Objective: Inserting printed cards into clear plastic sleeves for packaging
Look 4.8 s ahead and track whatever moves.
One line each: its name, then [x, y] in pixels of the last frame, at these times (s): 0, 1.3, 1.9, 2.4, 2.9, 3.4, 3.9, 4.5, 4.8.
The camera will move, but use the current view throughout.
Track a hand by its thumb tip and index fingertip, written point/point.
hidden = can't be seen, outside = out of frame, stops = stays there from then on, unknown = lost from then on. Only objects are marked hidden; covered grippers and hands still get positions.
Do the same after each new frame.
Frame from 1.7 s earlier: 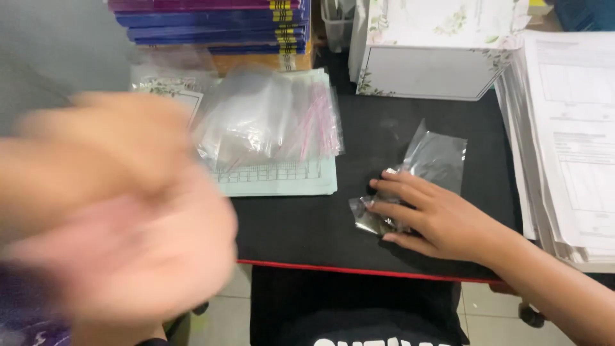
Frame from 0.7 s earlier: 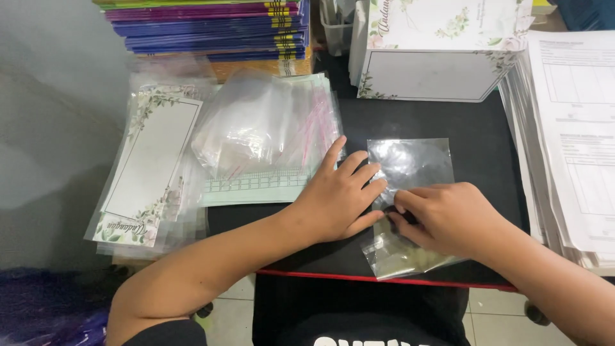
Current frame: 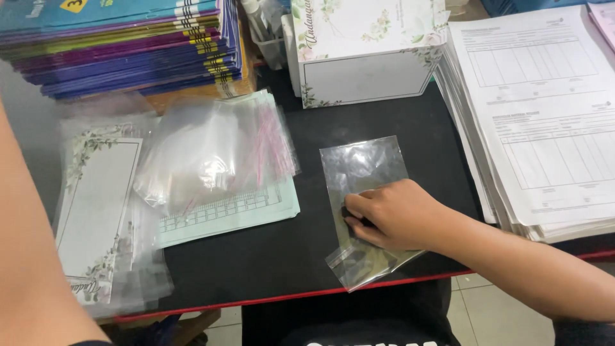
clear plastic sleeve: [371, 210] [371, 212] [367, 207] [347, 184] [298, 145] [300, 161] [290, 154] [337, 169] [331, 156]
left hand: [236, 83]/[237, 92] [264, 105]/[250, 86] [357, 241]/[352, 206] [304, 187]/[298, 187] [234, 137]/[234, 121] [232, 125]/[233, 127] [221, 127]/[180, 104] [336, 217]/[332, 158] [301, 169]/[317, 160]
right hand: [356, 226]/[364, 218] [350, 225]/[367, 218] [355, 203]/[385, 209] [338, 210]/[368, 138] [339, 193]/[339, 190] [339, 187]/[340, 194] [338, 186]/[336, 187] [365, 155]/[363, 165] [379, 180]/[364, 130]

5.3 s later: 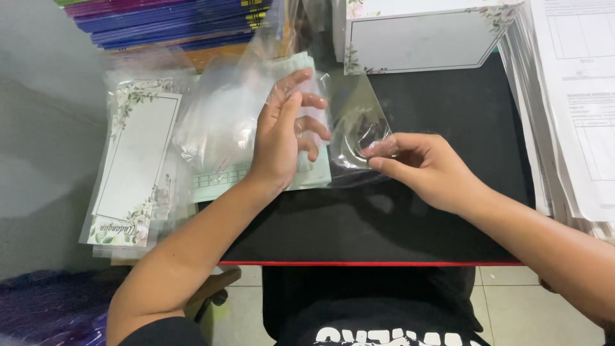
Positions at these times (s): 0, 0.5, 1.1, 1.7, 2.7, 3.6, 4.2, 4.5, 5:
clear plastic sleeve: [322, 106] [333, 116] [358, 126] [357, 132] [348, 135] [361, 139] [369, 125] [363, 121] [368, 116]
left hand: [295, 96]/[308, 74] [297, 99]/[226, 60] [369, 162]/[378, 132] [361, 178]/[379, 158] [370, 168]/[370, 164] [362, 167]/[379, 158] [356, 161]/[359, 137] [358, 161]/[357, 122] [341, 132]/[352, 113]
right hand: [373, 163]/[364, 141] [386, 140]/[398, 151] [384, 141]/[400, 140] [386, 156]/[392, 143] [376, 174]/[367, 148] [377, 175]/[380, 172] [359, 198]/[363, 170] [370, 179]/[383, 143] [375, 173]/[379, 154]

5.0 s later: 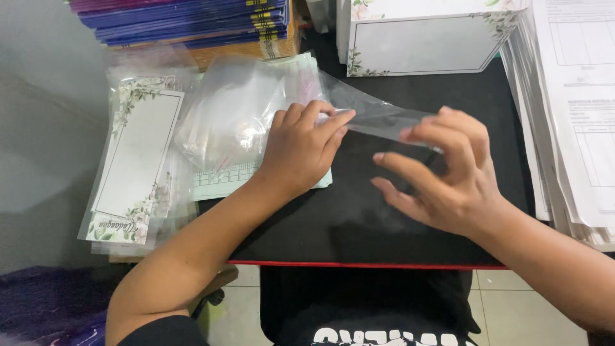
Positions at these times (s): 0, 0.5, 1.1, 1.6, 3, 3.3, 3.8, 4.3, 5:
clear plastic sleeve: [370, 115] [381, 109] [408, 112] [403, 115] [413, 113] stops
folded floral invitation card: [432, 21] [432, 21] [432, 21] [432, 21] [442, 29] [437, 16] [416, 161] [406, 190] [405, 187]
left hand: [343, 131]/[354, 113] [353, 145]/[364, 124] [369, 178]/[371, 142] [368, 186]/[371, 142] [368, 187]/[371, 135] [373, 186]/[373, 117] [389, 206]/[386, 177] [385, 230]/[407, 185] [386, 232]/[404, 180]
right hand: [376, 173]/[380, 154] [377, 173]/[399, 101] [413, 170]/[434, 125] [456, 145]/[472, 85] [474, 32]/[472, 15] [468, 25]/[472, 31] [454, 166]/[440, 155] [405, 258]/[410, 189] [397, 305]/[394, 215]

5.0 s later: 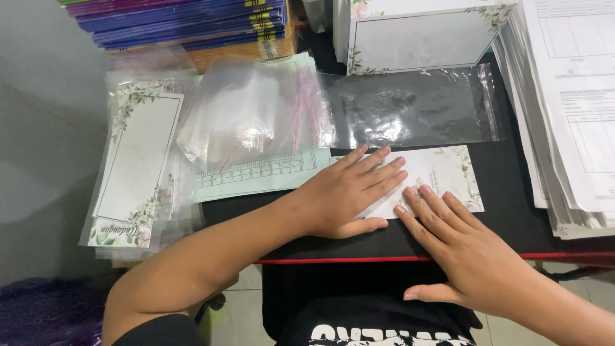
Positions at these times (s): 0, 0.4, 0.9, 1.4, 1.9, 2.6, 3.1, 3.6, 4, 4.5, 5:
left hand: [388, 227]/[405, 176] [395, 205]/[385, 209] [398, 204]/[391, 211] [397, 226]/[367, 221] [381, 232]/[394, 180] [349, 244]/[374, 149] [344, 248]/[371, 149] [343, 248]/[374, 148] [389, 289]/[429, 209] [392, 286]/[425, 212] [369, 269]/[423, 215]
right hand: [402, 299]/[396, 210] [412, 279]/[408, 205] [428, 216]/[414, 201] [405, 228]/[397, 212] [420, 243]/[407, 223] [476, 239]/[472, 222] [469, 235]/[471, 214] [446, 268]/[455, 202] [435, 263]/[453, 195] [420, 250]/[439, 172] [413, 267]/[429, 177]

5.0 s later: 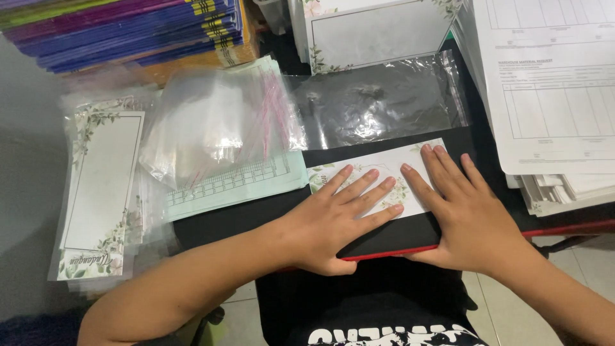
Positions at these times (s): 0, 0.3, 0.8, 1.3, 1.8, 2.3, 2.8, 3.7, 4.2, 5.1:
left hand: [354, 268]/[400, 208] [357, 268]/[400, 209] [357, 268]/[400, 209] [359, 269]/[399, 195] [360, 270]/[400, 196] [375, 237]/[404, 218] [357, 224]/[389, 212] [336, 229]/[380, 220] [336, 220]/[369, 205] [382, 282]/[392, 199]
right hand: [398, 261]/[402, 169] [402, 262]/[402, 169] [398, 261]/[403, 168] [400, 260]/[410, 165] [399, 261]/[408, 167] [409, 223]/[401, 171] [440, 212]/[408, 171] [392, 221]/[377, 164] [383, 211]/[372, 167] [399, 270]/[393, 193]

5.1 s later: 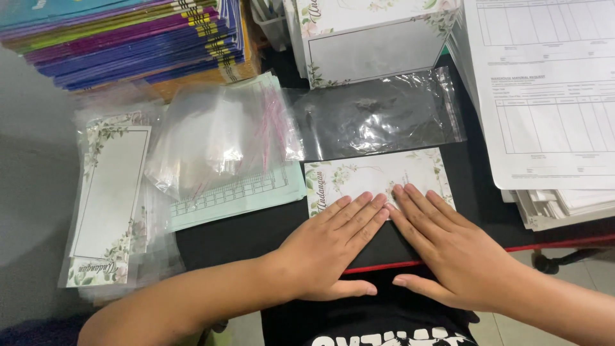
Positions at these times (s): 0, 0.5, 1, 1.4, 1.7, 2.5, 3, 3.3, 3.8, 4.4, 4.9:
clear plastic sleeve: [373, 115] [373, 115] [373, 115] [373, 115] [373, 115] [375, 112] [368, 110] [359, 120] [280, 122] [270, 131] [258, 124]
folded floral invitation card: [379, 187] [377, 185] [375, 186] [375, 187] [377, 186] [377, 193] [379, 206] [387, 229] [371, 193] [408, 138] [394, 155]
left hand: [377, 294]/[386, 211] [346, 317]/[342, 227] [348, 298]/[353, 222] [334, 234]/[341, 207] [335, 205]/[341, 204] [401, 133]/[429, 123] [397, 142]/[419, 109] [370, 125]/[402, 109] [289, 132]/[316, 124] [316, 157]/[314, 128] [301, 143]/[303, 139]
right hand: [393, 281]/[387, 205] [433, 276]/[435, 203] [403, 266]/[391, 199] [416, 247]/[408, 195] [391, 232]/[389, 196] [432, 209]/[402, 188] [440, 205]/[423, 202] [469, 219]/[448, 216] [431, 216]/[423, 184] [461, 161]/[445, 138] [421, 212]/[425, 122]

